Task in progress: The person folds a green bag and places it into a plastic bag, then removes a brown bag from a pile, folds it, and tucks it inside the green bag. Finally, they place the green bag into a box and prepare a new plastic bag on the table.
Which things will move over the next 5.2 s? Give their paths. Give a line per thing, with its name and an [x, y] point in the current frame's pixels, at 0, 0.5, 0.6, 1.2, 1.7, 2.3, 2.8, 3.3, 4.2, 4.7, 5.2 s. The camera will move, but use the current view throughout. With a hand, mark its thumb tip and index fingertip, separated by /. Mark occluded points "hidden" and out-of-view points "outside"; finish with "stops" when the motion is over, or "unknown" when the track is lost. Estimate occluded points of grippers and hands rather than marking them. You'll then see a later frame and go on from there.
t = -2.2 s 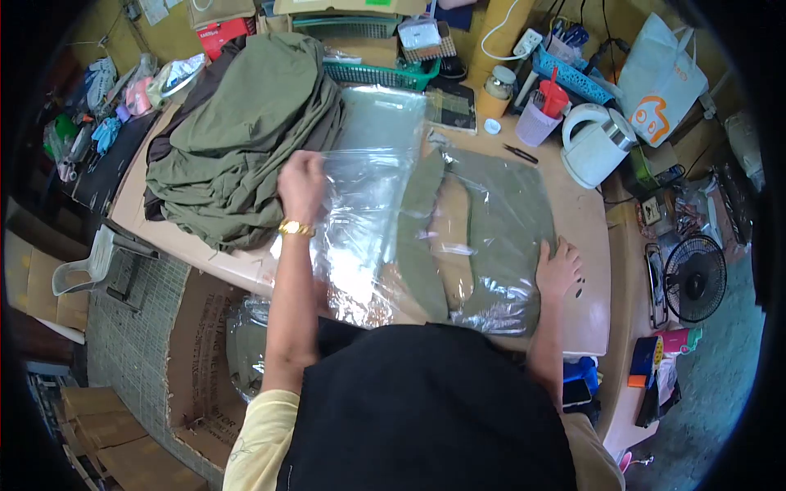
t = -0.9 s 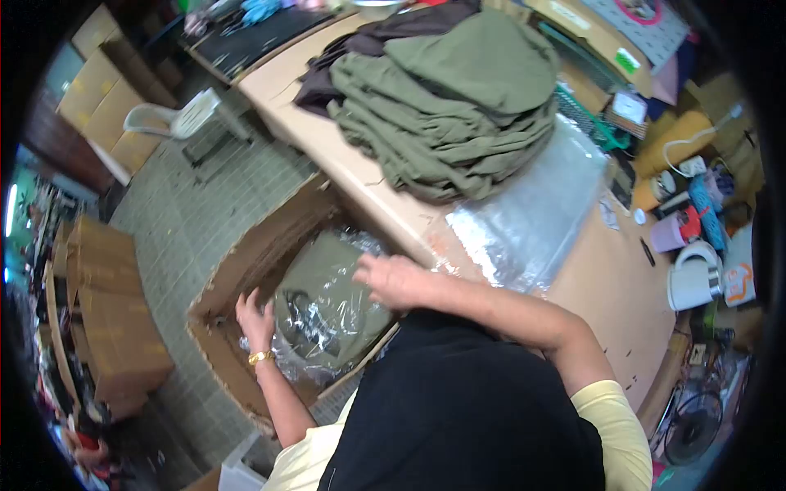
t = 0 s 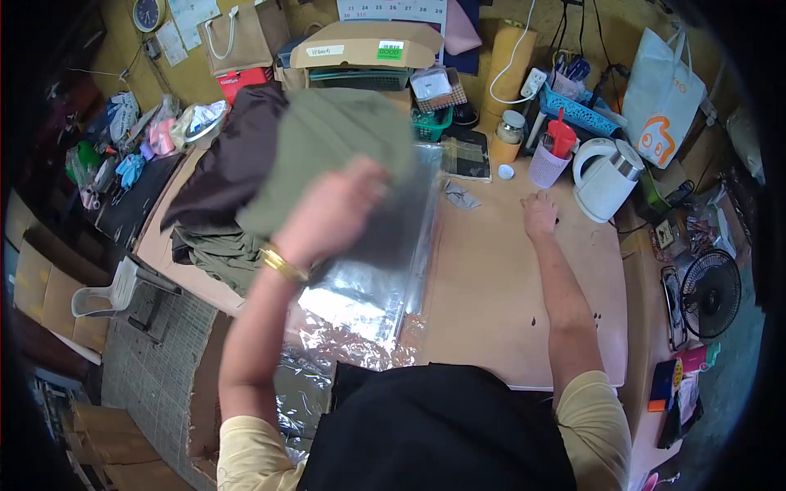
green fabric bag with brown lining: [301, 166] [451, 270] [452, 273] [457, 299] [467, 306] [459, 315] [465, 304] [471, 307] [470, 309] [464, 301] [467, 303]
black thread snips: [541, 208] [549, 218] [552, 201] [410, 218] [463, 274] [476, 277] [478, 284] [491, 286] [490, 279] [529, 267] [514, 267]
left hand: [373, 188]/[379, 177] [482, 339]/[485, 304] [455, 337]/[451, 297] [368, 243]/[335, 215] [422, 270]/[425, 258] [406, 273]/[413, 283] [442, 267]/[446, 276] [466, 265]/[464, 276] [464, 266]/[463, 280] [304, 256]/[314, 278] [380, 227]/[384, 244]
right hand: [520, 202]/[530, 195] [554, 216]/[554, 214] [552, 200]/[551, 196] [396, 232]/[405, 221] [434, 276]/[442, 278] [454, 278]/[463, 263] [480, 292]/[491, 276] [495, 290]/[502, 277] [495, 286]/[504, 276] [507, 259]/[510, 261] [479, 259]/[487, 263]

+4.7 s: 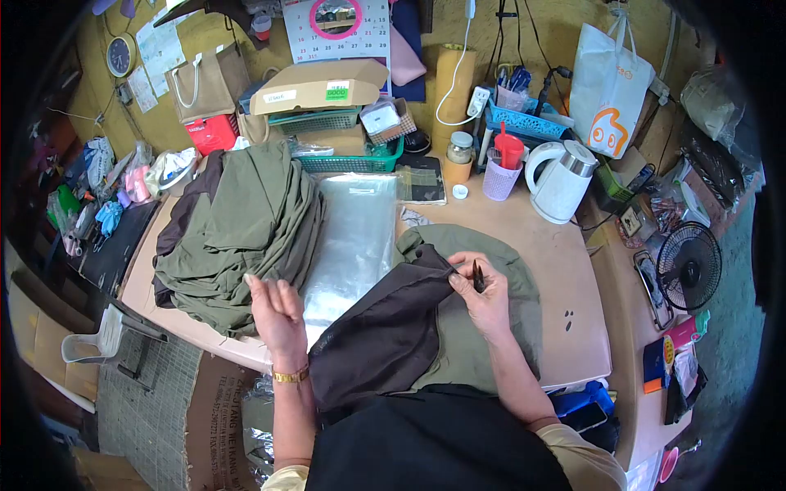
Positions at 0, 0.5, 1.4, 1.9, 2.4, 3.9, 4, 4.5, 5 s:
green fabric bag with brown lining: [432, 319] [430, 320] [423, 320] [426, 318] [456, 297] [463, 280] stops
black thread snips: [476, 276] [462, 278] [437, 282] [475, 260] [565, 218] [396, 320] [392, 316] [397, 309] [382, 324]
left hand: [267, 288]/[277, 306] [331, 256]/[336, 271] [289, 263]/[303, 279] [320, 267]/[321, 279] [345, 301]/[340, 289] [353, 313]/[361, 310] [349, 316]/[358, 317] [360, 319]/[363, 314] [360, 318]/[366, 320]
right hand: [452, 272]/[456, 273] [426, 275]/[434, 278] [415, 287]/[431, 290] [454, 257]/[459, 262] [545, 206]/[543, 211] [376, 316]/[388, 318] [377, 319]/[386, 312] [389, 318]/[394, 294] [385, 329]/[390, 319]

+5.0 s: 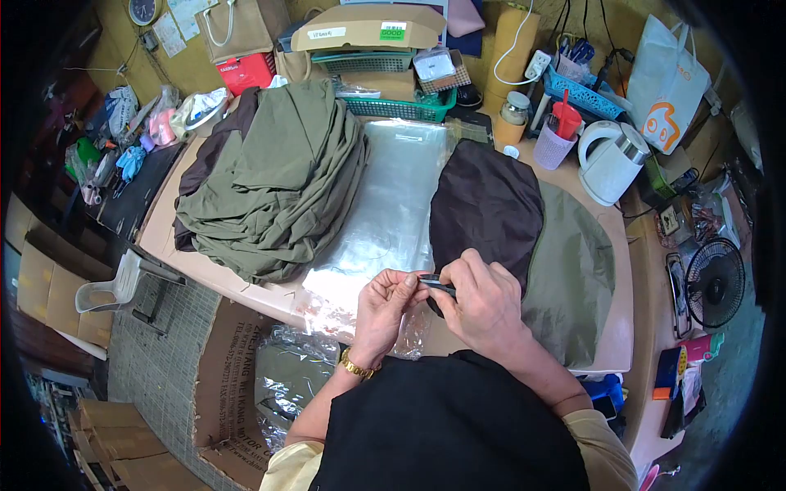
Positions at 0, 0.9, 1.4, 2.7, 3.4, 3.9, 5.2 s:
black thread snips: [437, 284] [460, 275] [446, 275] [431, 276] [426, 277] [441, 286] hidden
left hand: [409, 274]/[415, 277] [414, 269]/[422, 264] [418, 264]/[424, 271] [413, 269]/[410, 271] [400, 269]/[402, 273] [429, 286]/[415, 250] [427, 281]/[430, 274]
right hand: [439, 290]/[449, 279] [435, 275]/[446, 273] [452, 285]/[455, 262] [440, 284]/[453, 279] [437, 284]/[450, 284] [436, 288]/[436, 272] [444, 279]/[451, 280]

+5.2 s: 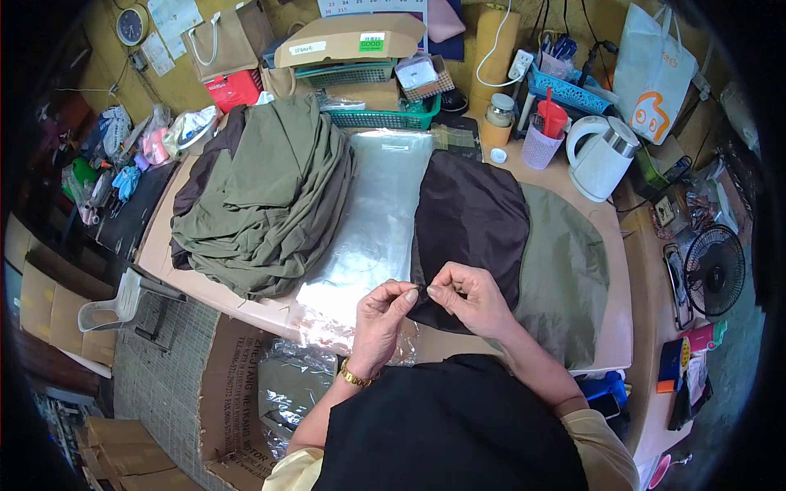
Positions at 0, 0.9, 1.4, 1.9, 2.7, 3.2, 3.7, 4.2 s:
green fabric bag with brown lining: [516, 254] [515, 258] [499, 269] [474, 264] [412, 253] [415, 266] [406, 269] [408, 272]
black thread snips: hidden [457, 288] [392, 221] [504, 209] [513, 187] [471, 164] [414, 232] [424, 296]
left hand: [412, 292]/[414, 284] [417, 301]/[418, 302] [363, 292]/[369, 314] [280, 348]/[293, 357] [409, 341]/[417, 331] [417, 358]/[422, 348] [413, 307]/[402, 297] [399, 299]/[395, 302]
right hand: [428, 289]/[436, 290] [433, 297]/[448, 292] [400, 227]/[403, 219] [486, 221]/[492, 217] [506, 187]/[505, 189] [468, 164]/[473, 153] [405, 230]/[404, 238] [419, 299]/[423, 283]

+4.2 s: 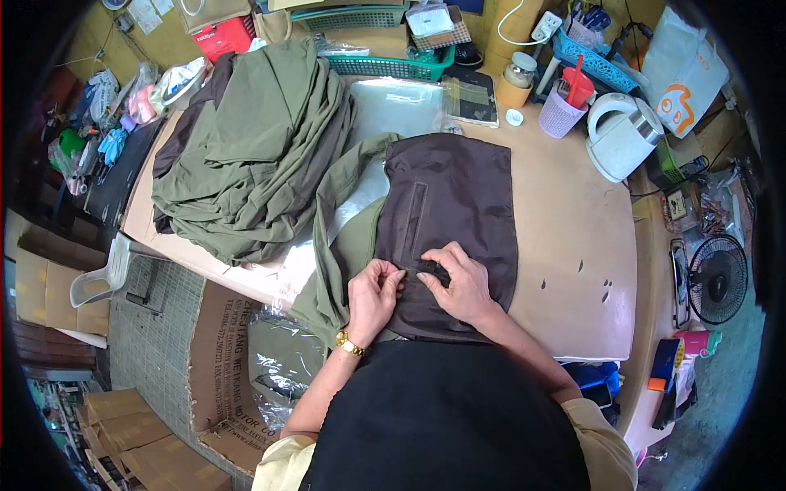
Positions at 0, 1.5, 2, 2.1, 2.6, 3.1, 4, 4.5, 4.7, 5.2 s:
green fabric bag with brown lining: [411, 239] [441, 256] [438, 243] [432, 214] [507, 242] [582, 212] [475, 211] [510, 246] [499, 196] [528, 239]
black thread snips: [429, 268] [508, 140] stops
left hand: [400, 269]/[396, 272] [462, 278]/[457, 260] [287, 167]/[293, 157] [152, 169]/[163, 141] [349, 206]/[330, 173] [346, 219]/[324, 163] [472, 182]/[447, 180] [522, 197]/[506, 201] [566, 262]/[548, 260] [494, 167]/[470, 191]
right hand: [424, 272]/[429, 255] [470, 232]/[469, 240] [539, 219]/[548, 220] [556, 218]/[564, 207] [592, 200]/[572, 170] [740, 181]/[737, 168] [573, 251]/[564, 229] [535, 232]/[535, 209] [519, 204]/[498, 177] [496, 248]/[487, 223]

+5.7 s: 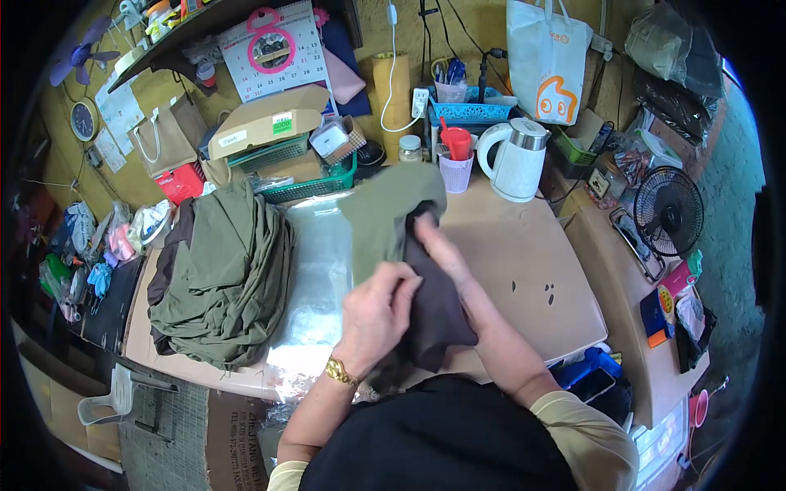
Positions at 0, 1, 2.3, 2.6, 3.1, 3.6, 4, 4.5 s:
green fabric bag with brown lining: [403, 264] [373, 296] [476, 369] [477, 326] [465, 251] [453, 332] [441, 322] [380, 272]
left hand: [415, 278]/[407, 272] [364, 277]/[389, 214] [378, 275]/[396, 280] [416, 344]/[427, 317] [399, 99]/[386, 101] [389, 257]/[392, 278] [383, 269]/[384, 269] [306, 265]/[304, 236]
right hand: [416, 214]/[387, 222] [364, 264]/[357, 250] unknown

